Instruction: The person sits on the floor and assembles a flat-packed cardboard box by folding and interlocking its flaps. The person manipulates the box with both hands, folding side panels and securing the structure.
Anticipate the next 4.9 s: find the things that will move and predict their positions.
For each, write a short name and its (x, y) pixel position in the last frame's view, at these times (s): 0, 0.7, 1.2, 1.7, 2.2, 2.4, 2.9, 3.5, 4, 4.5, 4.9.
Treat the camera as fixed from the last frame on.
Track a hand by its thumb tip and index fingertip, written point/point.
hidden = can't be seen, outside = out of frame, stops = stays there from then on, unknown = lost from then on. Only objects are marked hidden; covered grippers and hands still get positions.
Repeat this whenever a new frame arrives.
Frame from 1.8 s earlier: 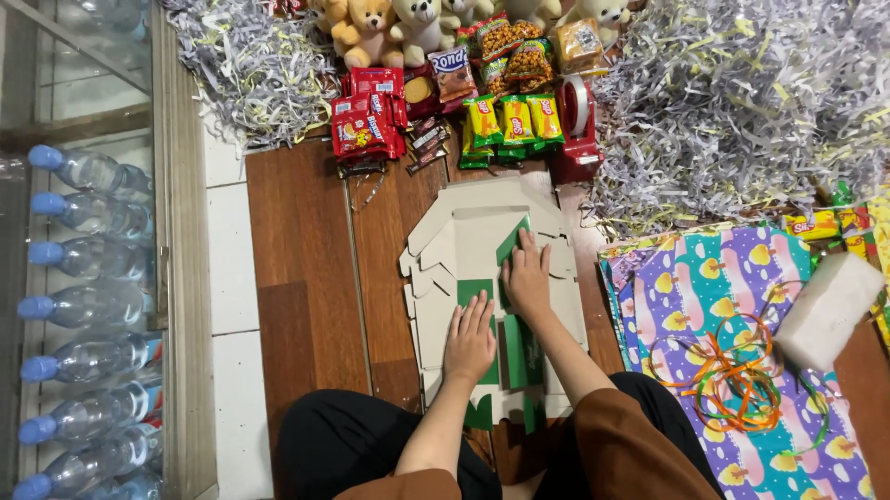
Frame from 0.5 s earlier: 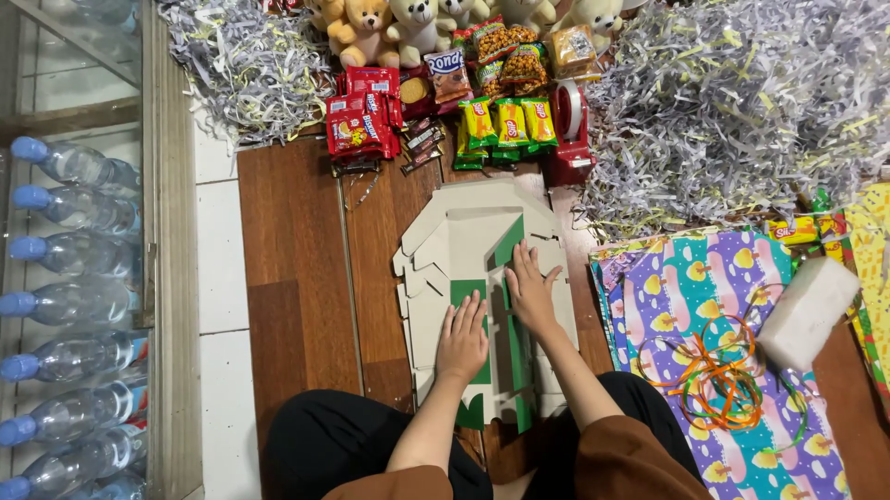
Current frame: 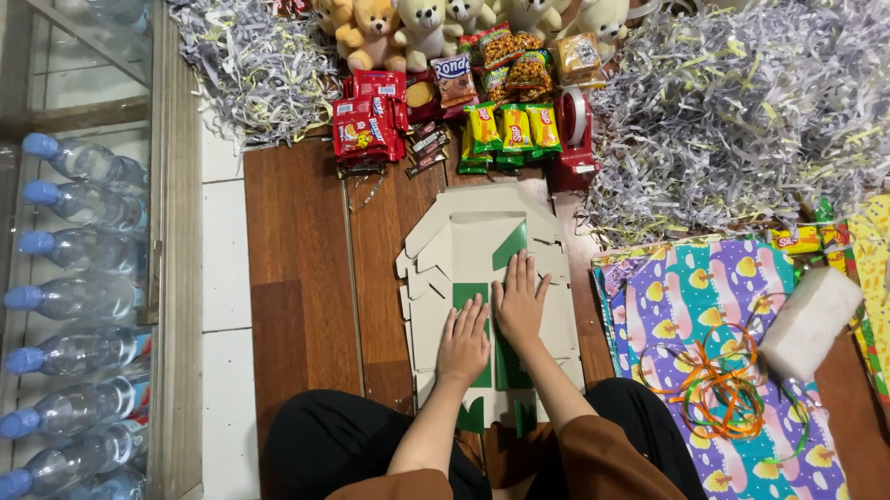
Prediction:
left hand: (486, 332)/(489, 303) (483, 333)/(483, 302) (478, 333)/(469, 303) (423, 265)/(416, 242) (478, 265)/(466, 241) (475, 265)/(467, 247) (487, 253)/(463, 241) (484, 255)/(462, 232) (454, 386)/(444, 360) (466, 399)/(449, 365) (462, 404)/(455, 379)
right hand: (496, 283)/(513, 255) (481, 303)/(505, 270) stops

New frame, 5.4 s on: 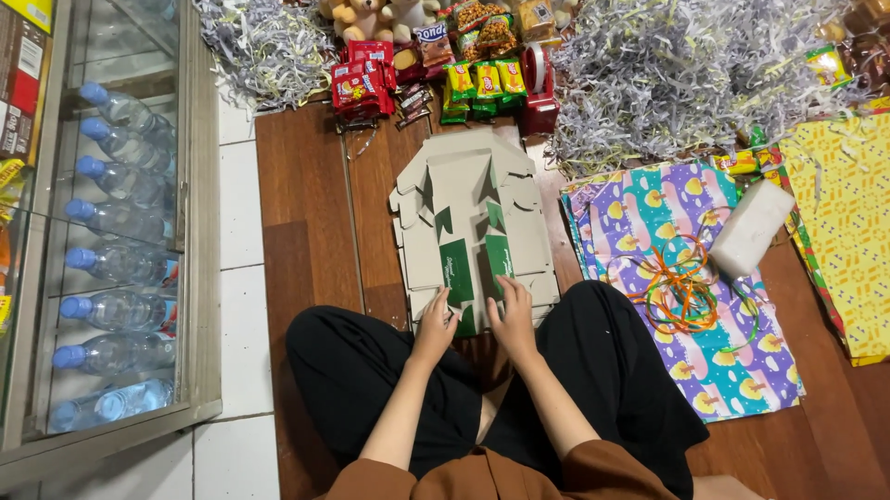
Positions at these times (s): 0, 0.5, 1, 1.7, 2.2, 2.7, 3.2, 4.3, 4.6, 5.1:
left hand: (458, 314)/(448, 288) (461, 303)/(451, 291) (421, 296)/(416, 290) (456, 312)/(452, 284) (452, 313)/(458, 301) (448, 315)/(446, 294) (444, 301)/(425, 273) (462, 302)/(427, 290) (439, 285)/(435, 289) (424, 290)/(425, 292)
right hand: (490, 300)/(496, 276) (462, 321)/(468, 280) (453, 346)/(467, 282) (520, 309)/(510, 282) (517, 303)/(514, 286) (499, 299)/(497, 283) (505, 291)/(499, 272) (506, 285)/(508, 282) (505, 290)/(503, 286) (495, 285)/(493, 277)

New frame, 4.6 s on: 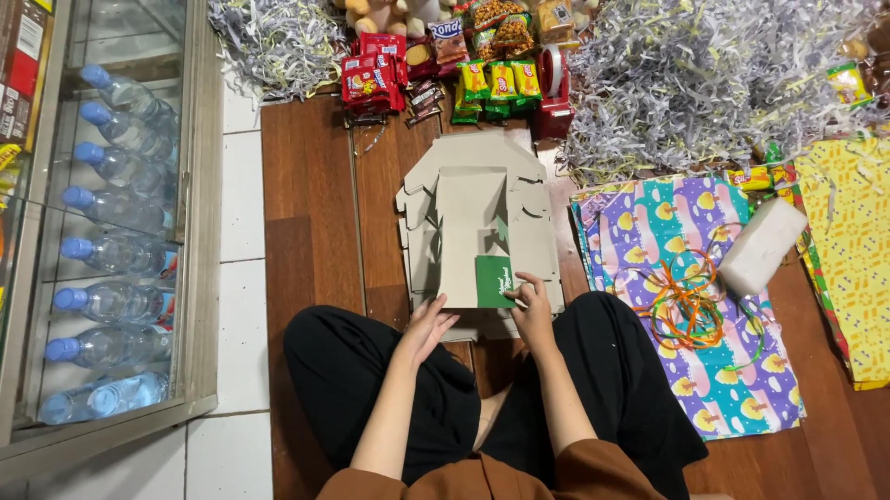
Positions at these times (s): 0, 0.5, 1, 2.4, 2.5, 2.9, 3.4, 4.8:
left hand: (445, 293)/(439, 295) (428, 296)/(428, 297) (455, 318)/(441, 293) (455, 329)/(456, 300) (465, 324)/(456, 300) (463, 317)/(464, 317) (467, 318)/(466, 316) (472, 324)/(467, 321)
right hand: (511, 301)/(509, 297) (501, 295)/(499, 286) (504, 302)/(513, 295) (477, 319)/(487, 286) (477, 319)/(487, 286) (477, 321)/(486, 288) (477, 321)/(486, 292) (487, 321)/(488, 280)

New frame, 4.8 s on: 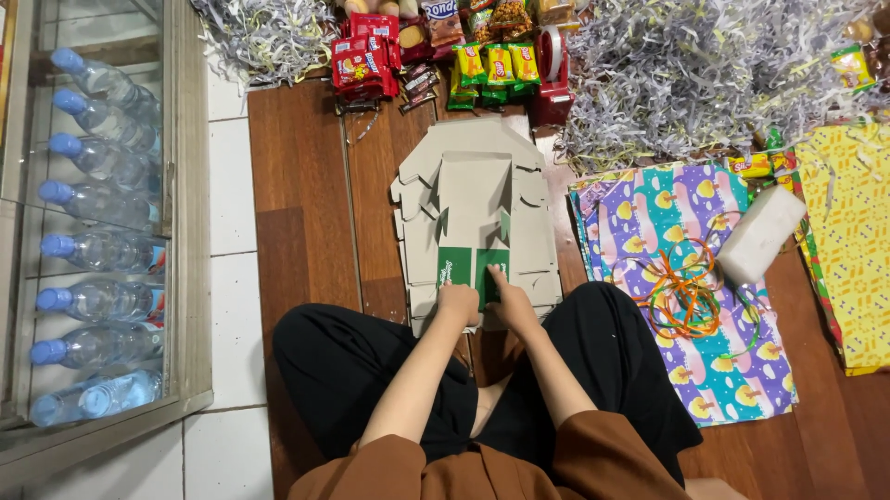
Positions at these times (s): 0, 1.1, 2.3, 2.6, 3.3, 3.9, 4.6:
green and beige cardboard box: (474, 237) (476, 239) (469, 241) (465, 239) (457, 230) stops
left hand: (471, 310)/(465, 307) (475, 315)/(470, 306) (425, 307)/(424, 282) (429, 301)/(426, 282) (430, 289)/(422, 279) (444, 296)/(425, 276) (446, 305)/(443, 284)
right hand: (487, 307)/(487, 265) (510, 307)/(500, 267) (503, 294)/(513, 272) (504, 288)/(508, 272) (497, 281)/(509, 267) (513, 276)/(522, 270) (462, 307)/(473, 274)

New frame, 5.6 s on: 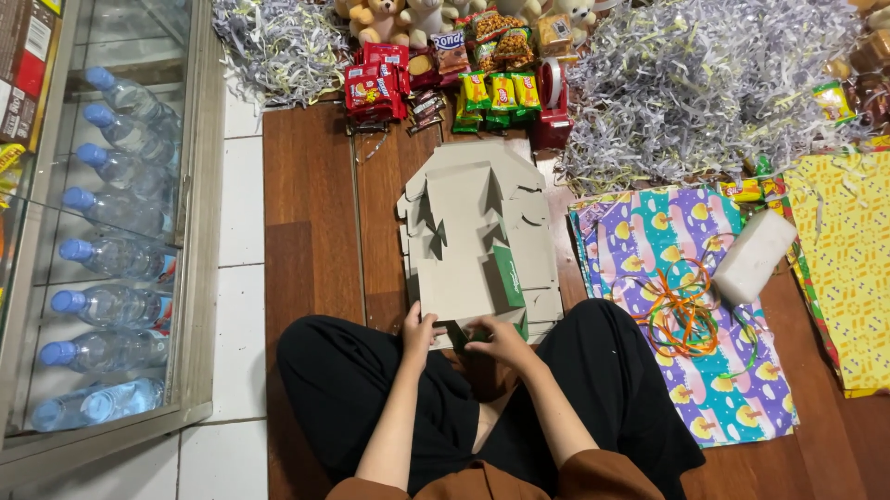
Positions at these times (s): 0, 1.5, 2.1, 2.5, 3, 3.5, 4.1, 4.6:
green and beige cardboard box: (466, 250) (449, 259) (455, 260) (453, 258) (456, 260) (458, 257) stops
left hand: (436, 315)/(422, 300) (448, 315)/(447, 331) (450, 315)/(438, 336) (452, 314)/(441, 339) (457, 318)/(449, 343) (452, 316)/(443, 337) (455, 318)/(447, 308) (451, 319)/(449, 309)
right hand: (464, 348)/(464, 324) (467, 327)/(461, 316) (465, 331)/(462, 319) (466, 331)/(459, 326) (468, 325)/(464, 318) (467, 333)/(458, 313) (462, 326)/(455, 317) (462, 327)/(456, 316)

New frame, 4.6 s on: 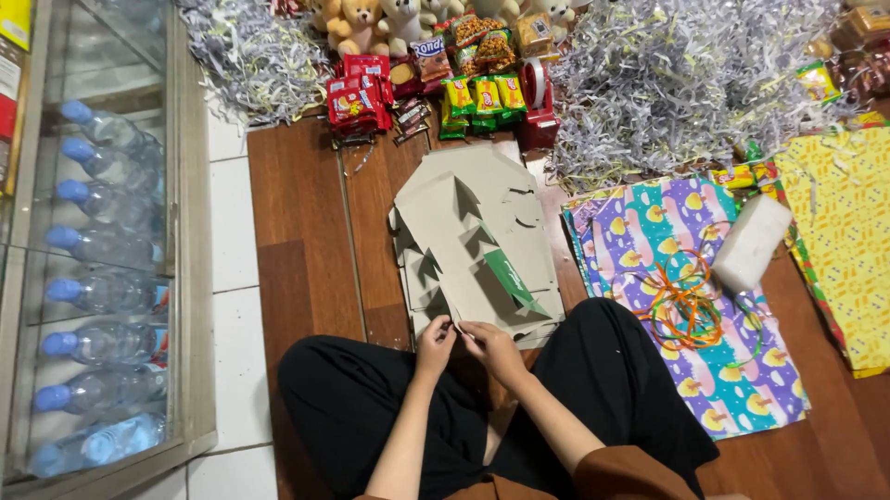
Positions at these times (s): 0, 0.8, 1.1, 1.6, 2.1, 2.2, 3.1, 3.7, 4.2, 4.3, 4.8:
green and beige cardboard box: (458, 260) (463, 259) (463, 259) (464, 258) (467, 257) (466, 257) (465, 256) (468, 259) (464, 258) (463, 256) (481, 255)
left hand: (452, 328)/(449, 317) (455, 332)/(455, 332) (461, 335)/(460, 335) (434, 321)/(438, 322) (458, 319)/(443, 311) (459, 320)/(443, 312) (451, 316)/(442, 312) (449, 315)/(441, 309) (451, 317)/(439, 309) (451, 317)/(440, 309) (444, 318)/(436, 302)
right hand: (463, 337)/(457, 326) (473, 326)/(477, 326) (473, 329)/(477, 331) (477, 326)/(470, 314) (517, 302)/(525, 292) (514, 301)/(521, 292) (496, 324)/(504, 294) (507, 312)/(515, 295) (521, 308)/(529, 308) (519, 308)/(525, 309) (512, 309)/(518, 310)

